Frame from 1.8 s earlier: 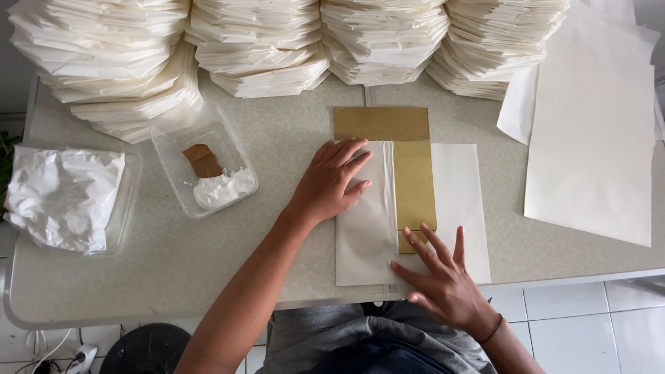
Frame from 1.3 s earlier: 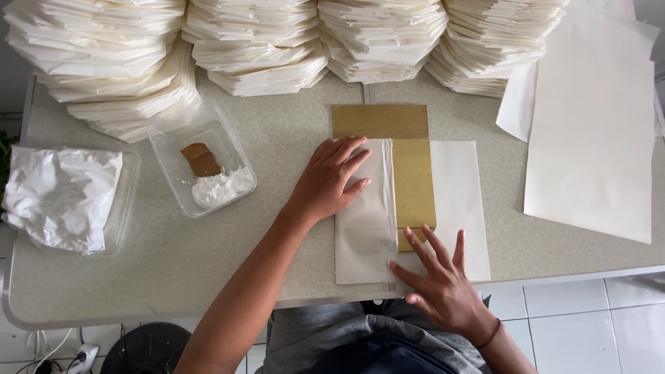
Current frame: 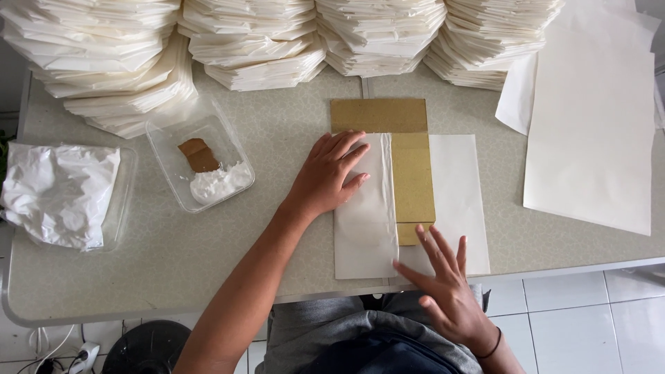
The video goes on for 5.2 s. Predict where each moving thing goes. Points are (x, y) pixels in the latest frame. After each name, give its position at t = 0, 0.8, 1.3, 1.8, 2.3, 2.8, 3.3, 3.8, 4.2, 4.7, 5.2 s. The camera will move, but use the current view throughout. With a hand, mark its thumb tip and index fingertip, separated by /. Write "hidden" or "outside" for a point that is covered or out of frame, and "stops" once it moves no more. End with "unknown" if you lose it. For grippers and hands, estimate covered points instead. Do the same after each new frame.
left hand: (366, 175)/(366, 147) (366, 175)/(366, 147) (366, 175)/(367, 146) (367, 175)/(368, 146) (368, 175)/(369, 147) (368, 175)/(370, 149) (369, 178)/(372, 149) (370, 179)/(374, 153) (370, 178)/(372, 153) (368, 175)/(370, 148) (374, 191)/(380, 158)
right hand: (422, 300)/(393, 265) (386, 295)/(386, 253) (480, 239)/(501, 215) (511, 217)/(497, 199) (504, 193)/(472, 183) (416, 175)/(432, 134) (390, 175)/(416, 135) (382, 171)/(397, 123) (376, 189)/(398, 142) (355, 296)/(373, 228) (414, 277)/(417, 243)

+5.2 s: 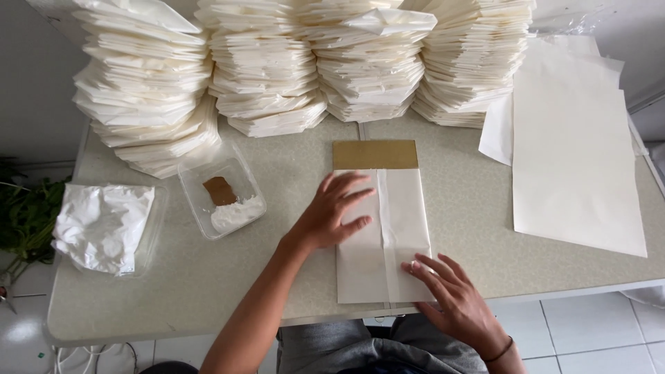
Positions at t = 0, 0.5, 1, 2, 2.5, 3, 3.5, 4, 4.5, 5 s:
left hand: (370, 218)/(375, 190) (381, 293)/(392, 271) (369, 280)/(381, 263) (390, 250)/(372, 256) (364, 243)/(360, 223) (392, 219)/(392, 220) (394, 221)/(400, 214) (409, 227)/(404, 223) (405, 229)/(409, 216) (386, 212)/(392, 196)
right hand: (413, 300)/(412, 266) (420, 282)/(408, 269) (434, 287)/(401, 237) (383, 296)/(397, 266) (365, 282)/(383, 236) (382, 277)/(393, 239) (424, 263)/(438, 223) (428, 264)/(449, 219) (433, 263)/(452, 216) (409, 270)/(408, 229)

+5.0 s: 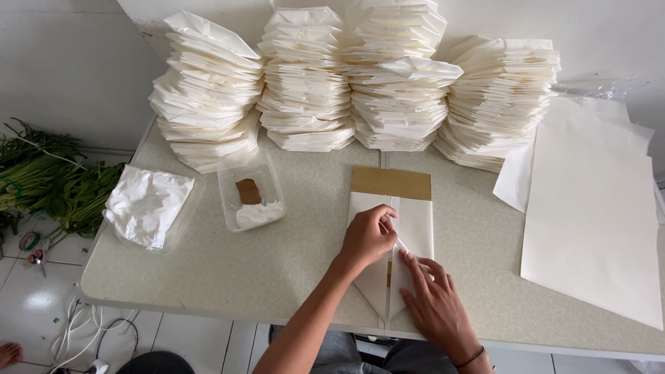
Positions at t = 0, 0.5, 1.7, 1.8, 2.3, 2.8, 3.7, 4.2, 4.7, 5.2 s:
left hand: (389, 233)/(397, 220) (368, 245)/(374, 234) (395, 231)/(402, 219) (397, 239)/(404, 221) (395, 223)/(399, 215) (370, 239)/(377, 229) (375, 225)/(373, 225) (369, 244)/(374, 234) (392, 349)/(386, 293) (371, 306)/(383, 283)
right hand: (402, 292)/(406, 252) (395, 283)/(397, 243) (396, 246)/(422, 203) (397, 247)/(422, 204) (399, 242)/(425, 206) (392, 228)/(404, 199) (388, 269)/(391, 230) (385, 258)/(384, 224) (389, 257)/(393, 221) (390, 269)/(395, 230)

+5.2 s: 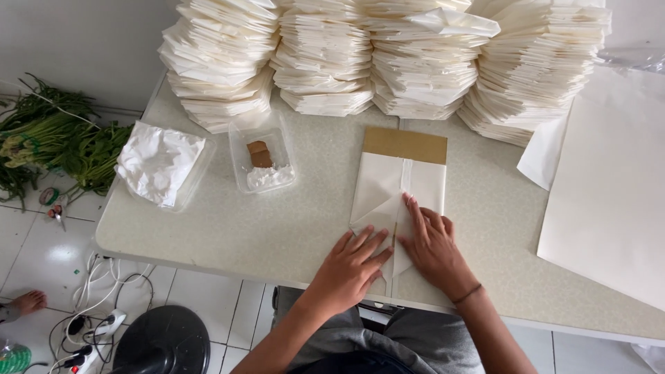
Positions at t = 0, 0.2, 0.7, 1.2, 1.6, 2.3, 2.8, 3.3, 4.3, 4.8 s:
white paper sheet (paper bag): (397, 216) (397, 217) (399, 224) (393, 238) (391, 245) stops
brown cardboard template: (405, 145) (405, 145) (408, 152) (392, 165) (391, 173) stops
left hand: (378, 271)/(392, 250) (377, 270)/(390, 245) (377, 286)/(389, 253) (378, 310)/(384, 277) (373, 298)/(382, 291) (367, 275)/(373, 265) (375, 251)/(379, 238) (369, 256)/(375, 260) (363, 278)/(380, 268) (362, 275)/(375, 264)
right hand: (400, 238)/(408, 198) (406, 270)/(423, 229) (405, 322)/(409, 276) (384, 330)/(394, 289) (400, 314)/(407, 274) (410, 289)/(416, 260) (400, 255)/(403, 211) (403, 264)/(396, 247) (397, 287)/(391, 253) (399, 301)/(395, 255)

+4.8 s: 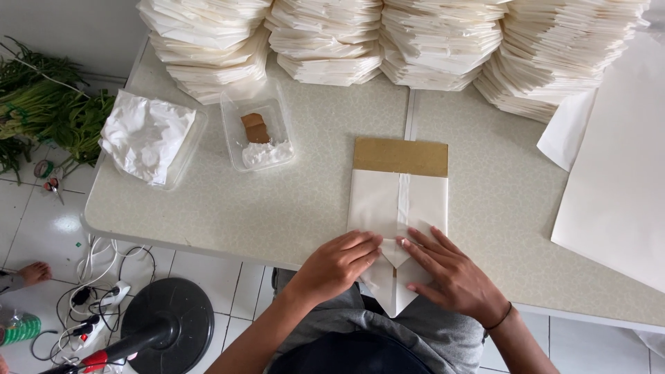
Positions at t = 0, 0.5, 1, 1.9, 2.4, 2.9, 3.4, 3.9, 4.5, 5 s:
white paper sheet (paper bag): (397, 234) (398, 234) (398, 235) (398, 238) (400, 240) (401, 238) (402, 234) (402, 227) (400, 209) (401, 213)
brown cardboard template: (400, 157) (400, 157) (400, 157) (400, 157) (400, 157) (400, 157) (406, 162) (407, 154) (403, 138) (403, 138)
left hand: (368, 259)/(381, 249) (365, 264)/(383, 246) (378, 237)/(384, 237) (365, 260)/(382, 253) (373, 275)/(385, 258) (392, 303)/(397, 291) (397, 271)/(390, 273) (393, 255)/(396, 231) (393, 235)/(395, 219) (388, 230)/(395, 220)
right hand: (406, 288)/(403, 241) (426, 269)/(438, 229) (424, 253)/(428, 206) (420, 278)/(409, 254) (402, 322)/(403, 268) (409, 300)/(412, 267) (403, 277)/(426, 241) (397, 261)/(419, 209) (406, 243)/(423, 202) (400, 274)/(396, 239)

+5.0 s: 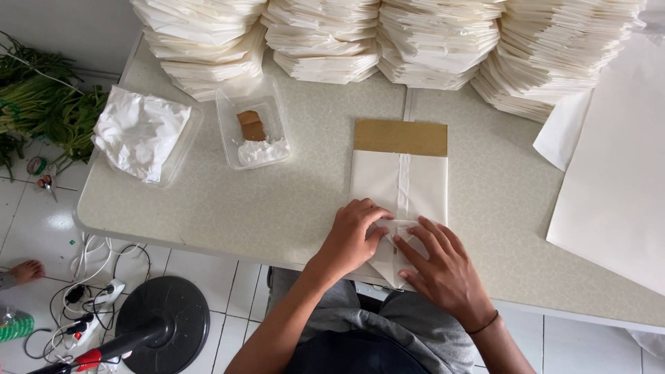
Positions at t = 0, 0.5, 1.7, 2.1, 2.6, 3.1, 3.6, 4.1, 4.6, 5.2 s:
left hand: (386, 230)/(393, 220) (387, 230)/(393, 220) (389, 228)/(393, 219) (389, 228)/(393, 219) (387, 233)/(395, 218) (388, 256)/(384, 254) (393, 241)/(384, 233) (397, 254)/(386, 248) (380, 286)/(366, 235) (386, 285)/(359, 229)
right hand: (398, 274)/(394, 239) (396, 279)/(399, 242) (402, 280)/(396, 237) (400, 280)/(393, 236) (410, 274)/(412, 234) (409, 259)/(420, 224) (400, 244)/(427, 211) (403, 249)/(418, 219) (404, 297)/(443, 254) (402, 290)/(449, 248)

